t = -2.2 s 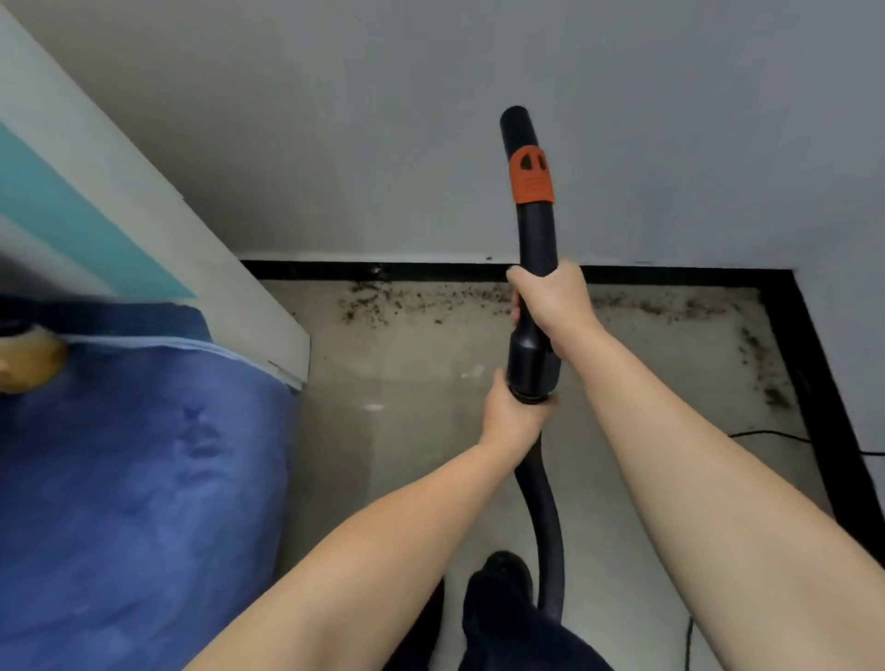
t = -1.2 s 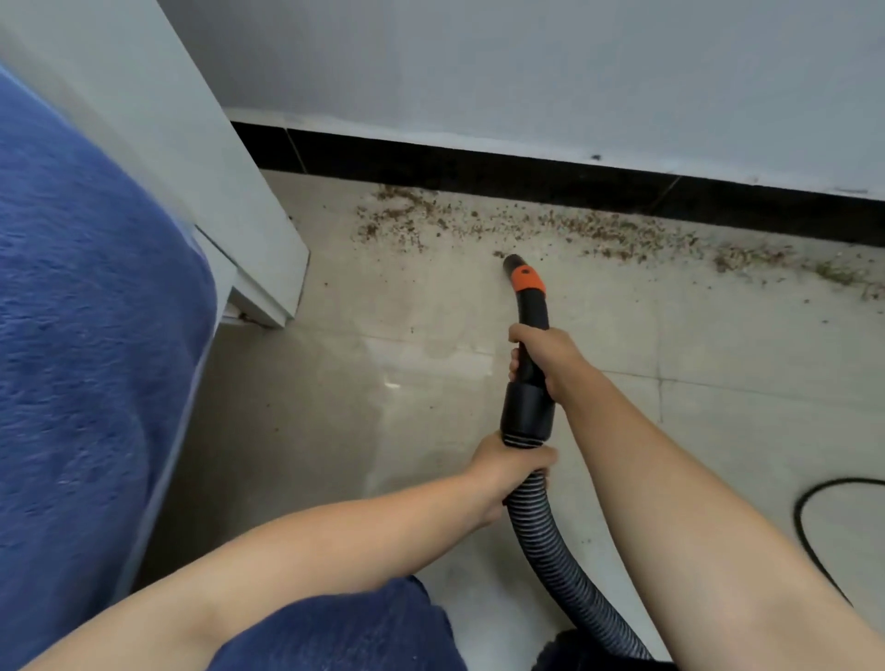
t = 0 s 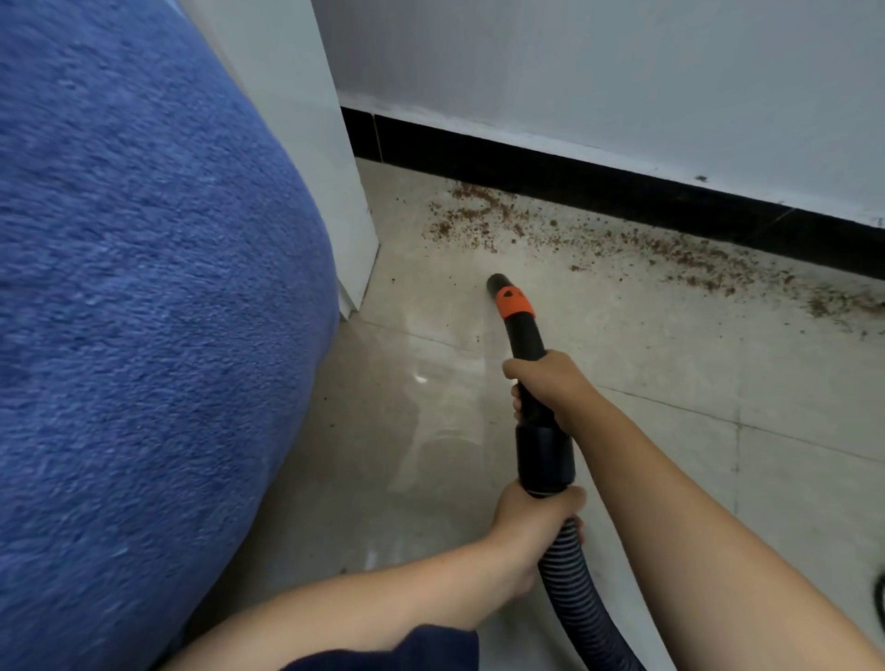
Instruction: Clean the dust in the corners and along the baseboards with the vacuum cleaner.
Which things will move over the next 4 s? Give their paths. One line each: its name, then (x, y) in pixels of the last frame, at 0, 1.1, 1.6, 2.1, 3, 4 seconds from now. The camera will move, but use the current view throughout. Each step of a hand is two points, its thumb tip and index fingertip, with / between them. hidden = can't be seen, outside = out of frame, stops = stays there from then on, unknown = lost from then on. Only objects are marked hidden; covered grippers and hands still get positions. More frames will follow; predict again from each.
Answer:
black vacuum hose with orange-collared nozzle: (545, 458) (492, 398) (534, 381) (479, 367) (494, 325) (526, 349)
left hand: (579, 497)/(573, 498) (529, 425)/(528, 429) (557, 418)/(550, 421) (516, 394)/(513, 398) (524, 349)/(516, 356) (561, 376)/(553, 384)
right hand: (504, 376)/(512, 371) (454, 323)/(463, 323) (519, 306)/(529, 311) (443, 297)/(453, 296) (466, 260)/(475, 259) (481, 285)/(488, 281)

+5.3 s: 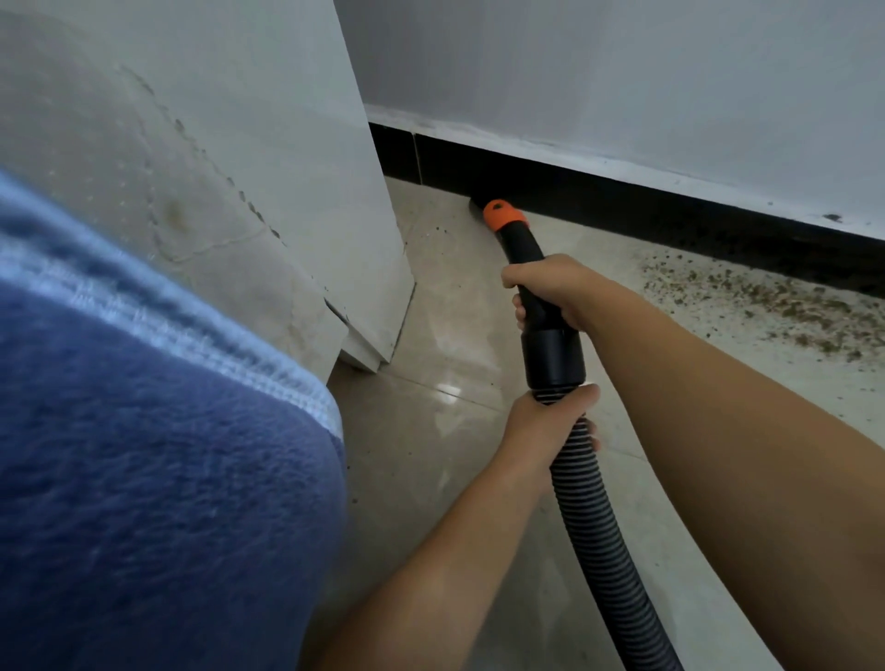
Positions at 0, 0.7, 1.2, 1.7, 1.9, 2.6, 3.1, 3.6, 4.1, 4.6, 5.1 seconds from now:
black vacuum hose with orange-collared nozzle: (553, 360) (526, 367) (526, 348) (606, 479) (623, 474) (624, 522) (726, 577) (821, 588) (691, 533) (750, 528) (743, 487)
left hand: (601, 393)/(589, 402) (583, 389)/(575, 397) (574, 377)/(566, 385) (658, 523)/(654, 528) (665, 524)/(653, 531) (671, 592)/(658, 591) (806, 669)/(747, 643) outside/(833, 661) (749, 611)/(712, 591) (803, 612)/(766, 590) (784, 570)/(749, 552)
right hand: (501, 290)/(509, 286) (456, 309)/(462, 303) (471, 279)/(482, 276) (547, 382)/(556, 379) (580, 376)/(592, 372) (585, 420)/(594, 414) (705, 475)/(707, 467) (806, 493)/(812, 492) (667, 445)/(667, 435) (726, 439)/(732, 435) (733, 405)/(739, 407)

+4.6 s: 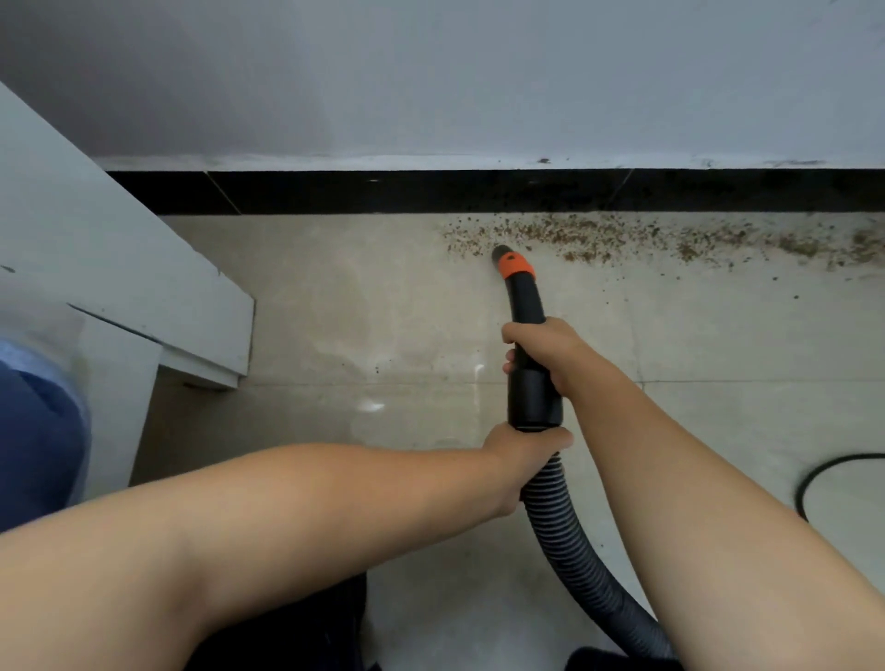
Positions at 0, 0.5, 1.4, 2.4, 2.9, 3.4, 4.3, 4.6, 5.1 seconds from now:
black vacuum hose with orange-collared nozzle: (534, 398) (523, 372) (532, 345) (532, 352) (528, 364) (551, 410) (650, 400) (647, 397) (680, 398)
left hand: (571, 442)/(557, 439) (551, 417)/(537, 417) (558, 387)/(546, 387) (561, 392)/(547, 394) unknown
right hand: (502, 340)/(511, 337) (504, 315)/(515, 316) (512, 293)/(525, 292) (502, 302)/(513, 299) (496, 311)/(507, 308) (512, 354)/(519, 348) (614, 346)/(618, 347) (628, 337)/(631, 338) (646, 335)/(649, 332)

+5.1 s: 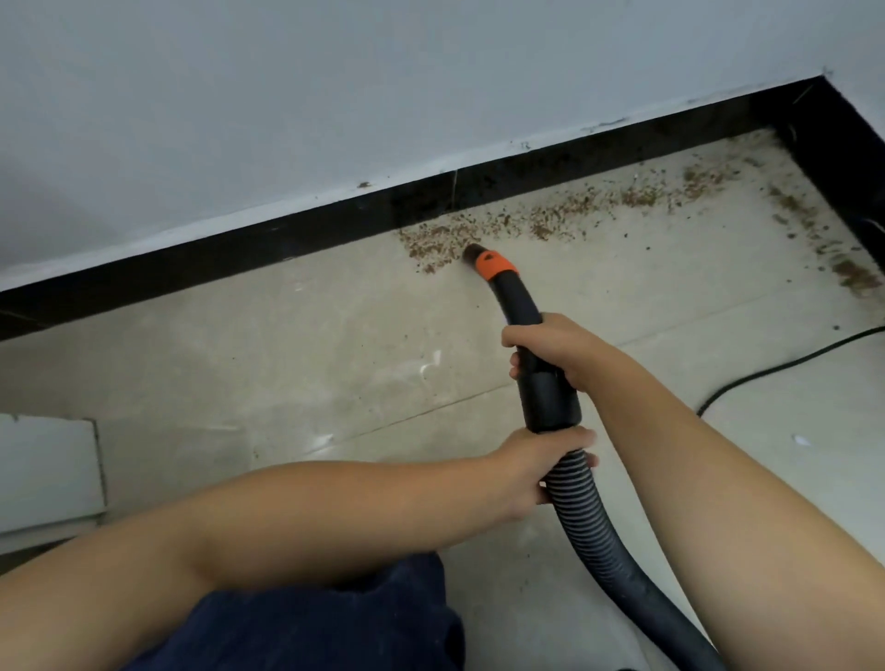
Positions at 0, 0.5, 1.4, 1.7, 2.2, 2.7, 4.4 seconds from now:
black vacuum hose with orange-collared nozzle: (549, 400) (530, 392) (524, 369) (539, 345) (492, 378) (508, 354) (706, 357)
left hand: (597, 443)/(587, 441) (566, 428)/(557, 431) (561, 410)/(553, 412) (575, 383)/(565, 387) (537, 412)/(529, 414) (542, 391)/(534, 392) unknown
right hand: (503, 345)/(508, 339) (496, 332)/(503, 328) (491, 312)/(499, 307) (506, 291)/(514, 288) (444, 326)/(449, 319) (478, 297)/(487, 292) (641, 302)/(651, 303)

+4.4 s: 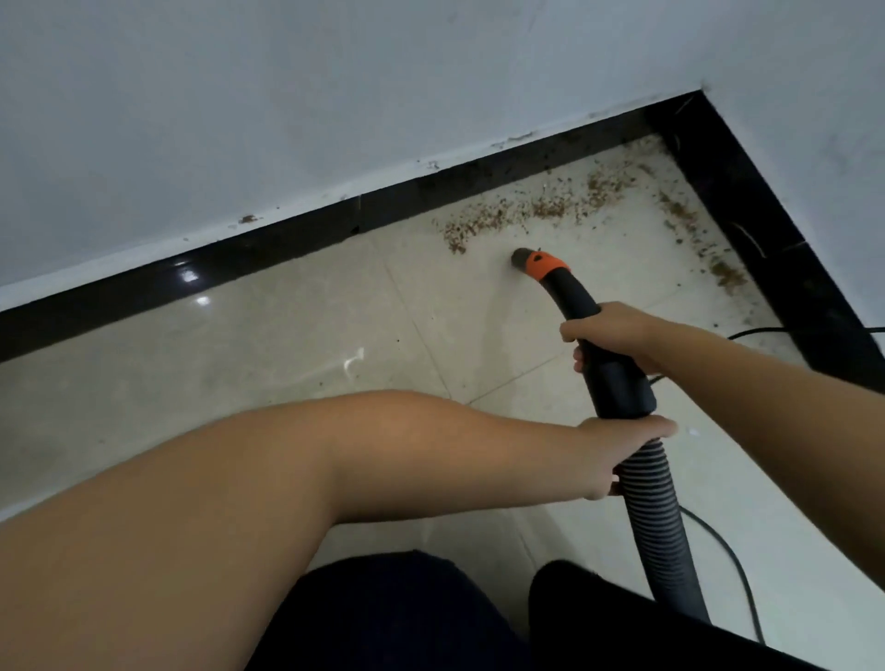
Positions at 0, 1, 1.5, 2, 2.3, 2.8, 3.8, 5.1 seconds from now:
black vacuum hose with orange-collared nozzle: (619, 390) (644, 374) (596, 374) (591, 354) (595, 336) (599, 350) (578, 332) (563, 364)
right hand: (559, 338)/(568, 335) (606, 325)/(609, 322) (544, 329)/(543, 323) (550, 307)/(553, 303) (553, 290)/(557, 287) (554, 304)/(557, 301) (542, 285)/(547, 282) (514, 324)/(515, 317)

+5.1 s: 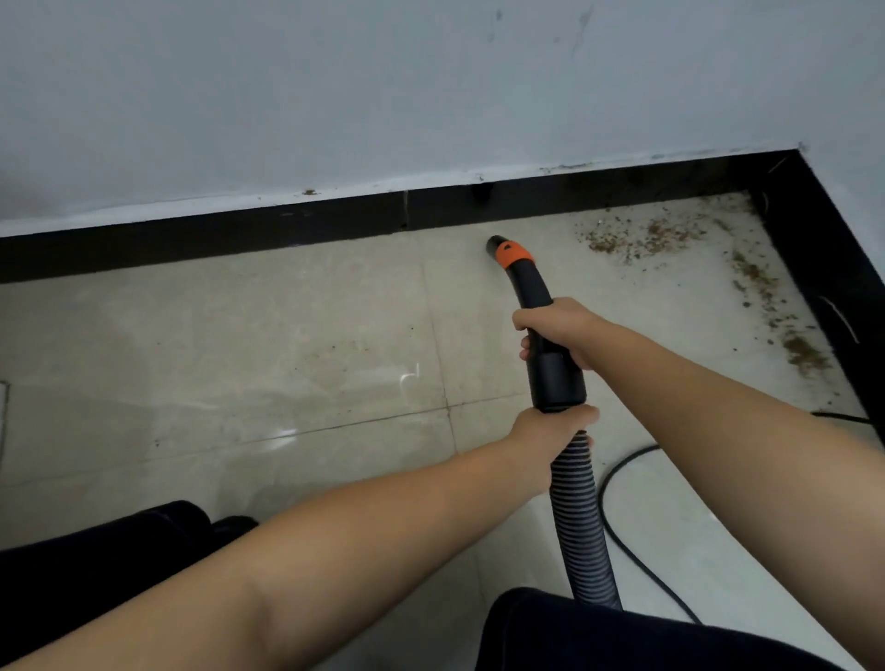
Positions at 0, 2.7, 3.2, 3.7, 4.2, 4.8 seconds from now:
black vacuum hose with orange-collared nozzle: (556, 380) (719, 370) (704, 369) (689, 360) (709, 333) (683, 358)
left hand: (599, 420)/(585, 425) (748, 422)/(731, 417) unknown
right hand: (514, 329)/(521, 325) (694, 312)/(697, 315) (669, 311)/(674, 310) (651, 306)/(655, 305) (679, 279)/(683, 282) (645, 303)/(647, 304)

